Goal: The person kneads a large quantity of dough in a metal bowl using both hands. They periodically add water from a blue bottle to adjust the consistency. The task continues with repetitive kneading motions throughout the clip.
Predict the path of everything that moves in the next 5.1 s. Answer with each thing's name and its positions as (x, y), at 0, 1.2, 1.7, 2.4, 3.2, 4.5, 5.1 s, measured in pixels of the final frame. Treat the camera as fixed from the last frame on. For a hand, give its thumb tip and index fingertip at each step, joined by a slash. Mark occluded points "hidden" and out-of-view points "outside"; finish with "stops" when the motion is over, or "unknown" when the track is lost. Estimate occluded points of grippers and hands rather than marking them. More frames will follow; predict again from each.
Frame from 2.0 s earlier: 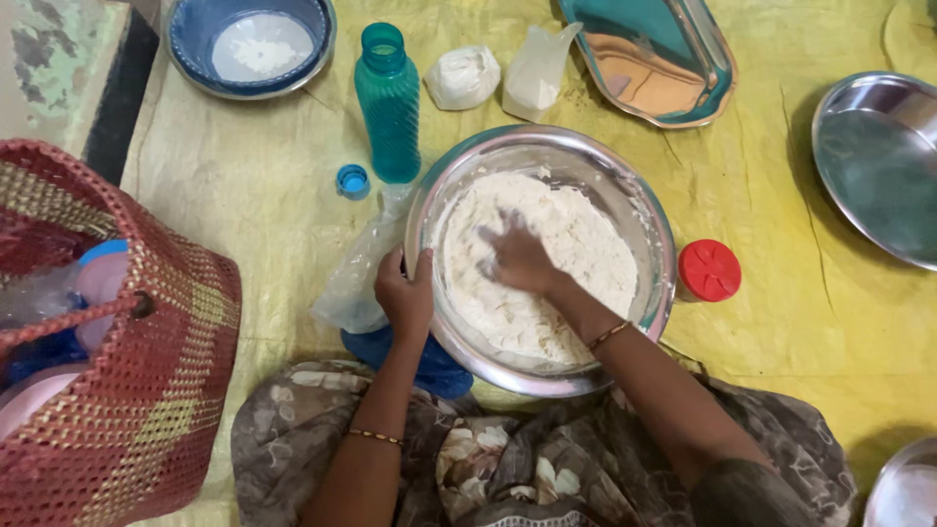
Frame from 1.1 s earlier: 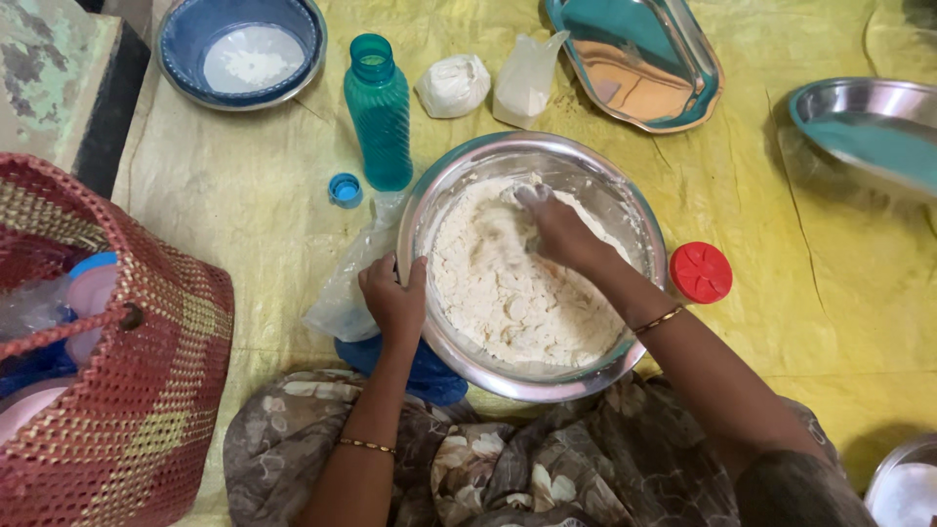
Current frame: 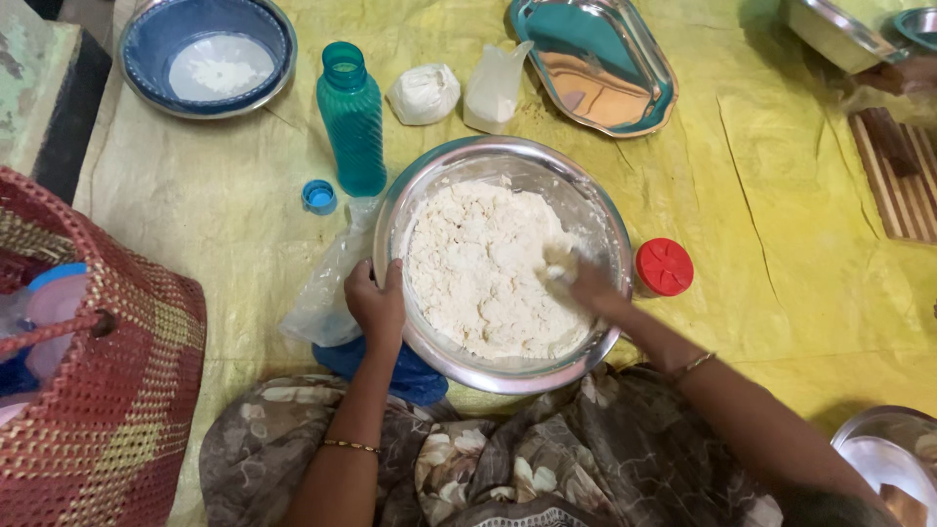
large steel mixing bowl: (502, 265) (508, 263) (506, 265) (512, 279) (506, 276) (503, 283) (501, 288)
right hand: (543, 280)/(546, 257) (517, 357)/(494, 349) (572, 262)/(561, 230) (494, 321)/(483, 271) (473, 250)/(490, 215) (446, 289)/(453, 260) (512, 273)/(524, 235)

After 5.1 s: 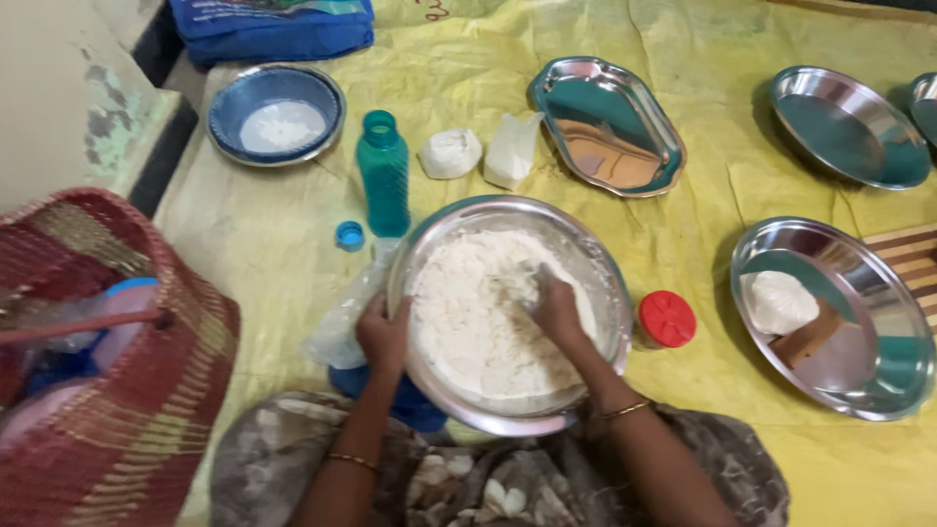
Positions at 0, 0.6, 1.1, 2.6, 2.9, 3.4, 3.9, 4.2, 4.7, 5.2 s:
large steel mixing bowl: (509, 315) (519, 321) (515, 304) (525, 306) (518, 305) stops
crumbly flour dough: (501, 312) (508, 319) (502, 302) (521, 306) stops
left hand: (409, 299)/(395, 301) (419, 305)/(399, 297) (413, 294)/(399, 283) stops
right hand: (522, 302)/(534, 267) (547, 309)/(564, 281) (556, 281)/(552, 265) (444, 282)/(451, 248) (477, 377)/(463, 357) (515, 288)/(519, 261) (460, 356)/(452, 326) (541, 328)/(534, 295) (442, 322)/(446, 290) (527, 315)/(522, 281)

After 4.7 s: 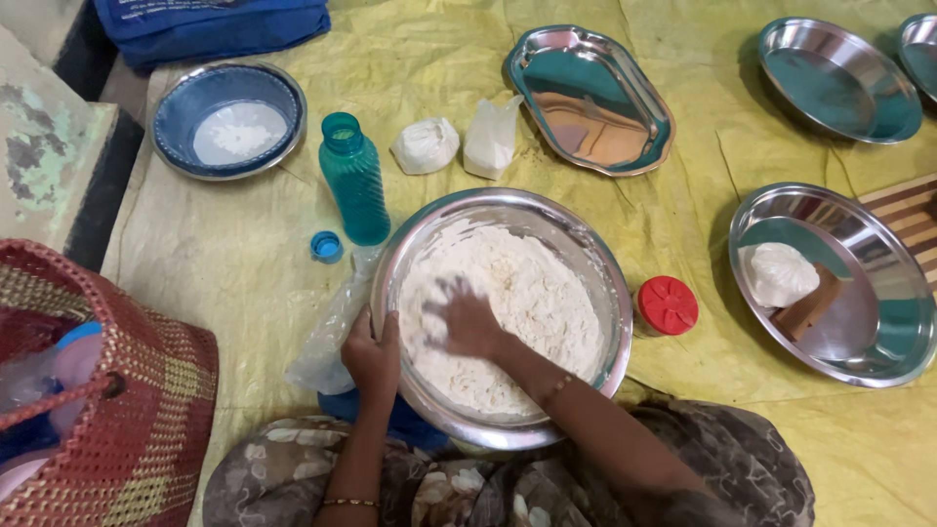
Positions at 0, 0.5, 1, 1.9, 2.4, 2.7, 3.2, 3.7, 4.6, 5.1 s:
right hand: (425, 345)/(427, 309) (515, 329)/(507, 293) (506, 305)/(496, 263) (439, 302)/(443, 266) (529, 360)/(506, 321) (524, 287)/(519, 241) (527, 323)/(522, 270) (528, 346)/(546, 288) (502, 390)/(522, 333) (516, 286)/(526, 256)

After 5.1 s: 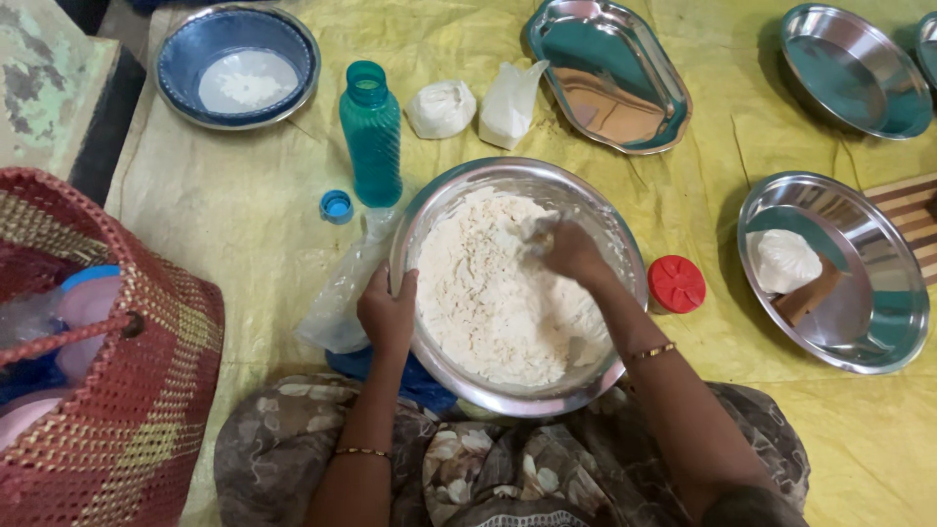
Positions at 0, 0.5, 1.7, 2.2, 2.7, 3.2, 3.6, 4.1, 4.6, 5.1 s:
right hand: (530, 255)/(540, 226) (441, 220)/(450, 225) (480, 294)/(476, 268) (545, 300)/(523, 276) (536, 277)/(530, 239) (532, 232)/(543, 223) (491, 280)/(497, 245) (558, 303)/(542, 264) (561, 290)/(556, 270) (542, 288)/(556, 288)

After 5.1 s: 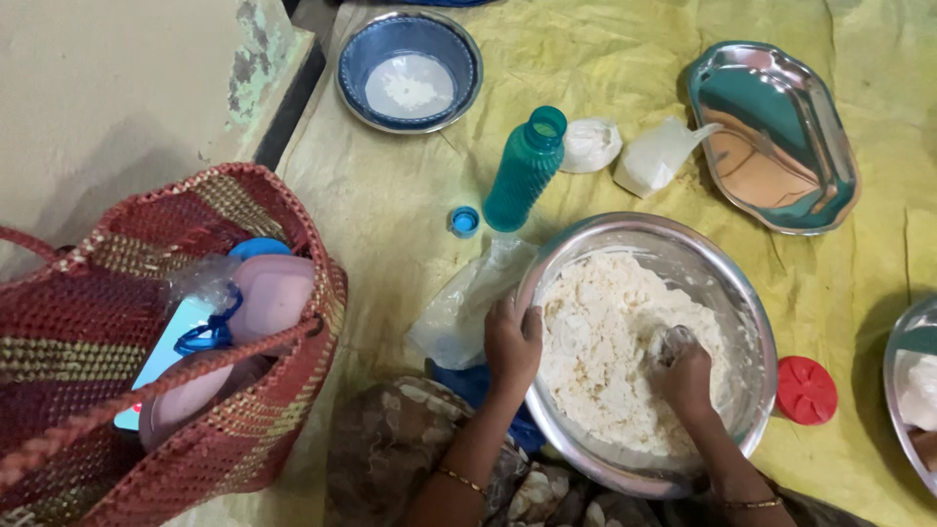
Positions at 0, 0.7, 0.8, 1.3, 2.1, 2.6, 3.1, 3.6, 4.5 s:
right hand: (652, 355)/(667, 359) (664, 352)/(686, 333) (685, 347)/(701, 331) (649, 333)/(660, 311) (681, 347)/(702, 322) (565, 270)/(575, 262) (598, 439)/(575, 405) (637, 328)/(646, 307) (650, 352)/(650, 324)

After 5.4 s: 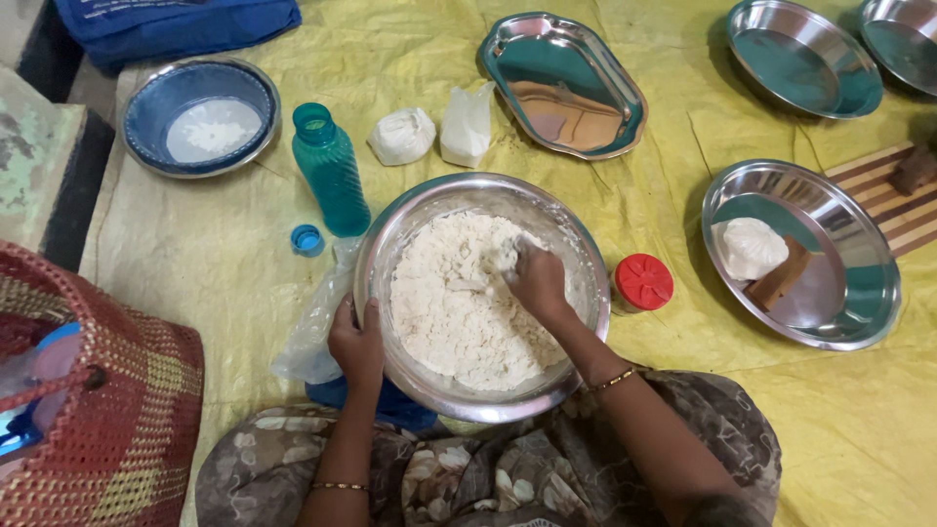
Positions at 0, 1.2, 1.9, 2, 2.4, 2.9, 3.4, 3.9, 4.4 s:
teal plastic water bottle: (331, 171) (330, 168) (386, 259) (394, 271) (399, 270) (398, 271) (379, 281) (416, 263) (408, 244)
left hand: (372, 300)/(355, 290) (359, 178)/(297, 148) (404, 288)/(388, 216) (407, 300)/(404, 226) (410, 285)/(436, 234) (411, 280)/(440, 239) (387, 302)/(407, 239) (427, 268)/(453, 229) (425, 238)/(441, 200)
right hand: (512, 272)/(516, 258) (469, 292)/(481, 300) (516, 257)/(507, 261) (527, 260)/(516, 260) (510, 272)/(500, 266) (505, 279)/(491, 272) (539, 294)/(524, 293) (532, 259)/(523, 257) (521, 222)/(513, 216)

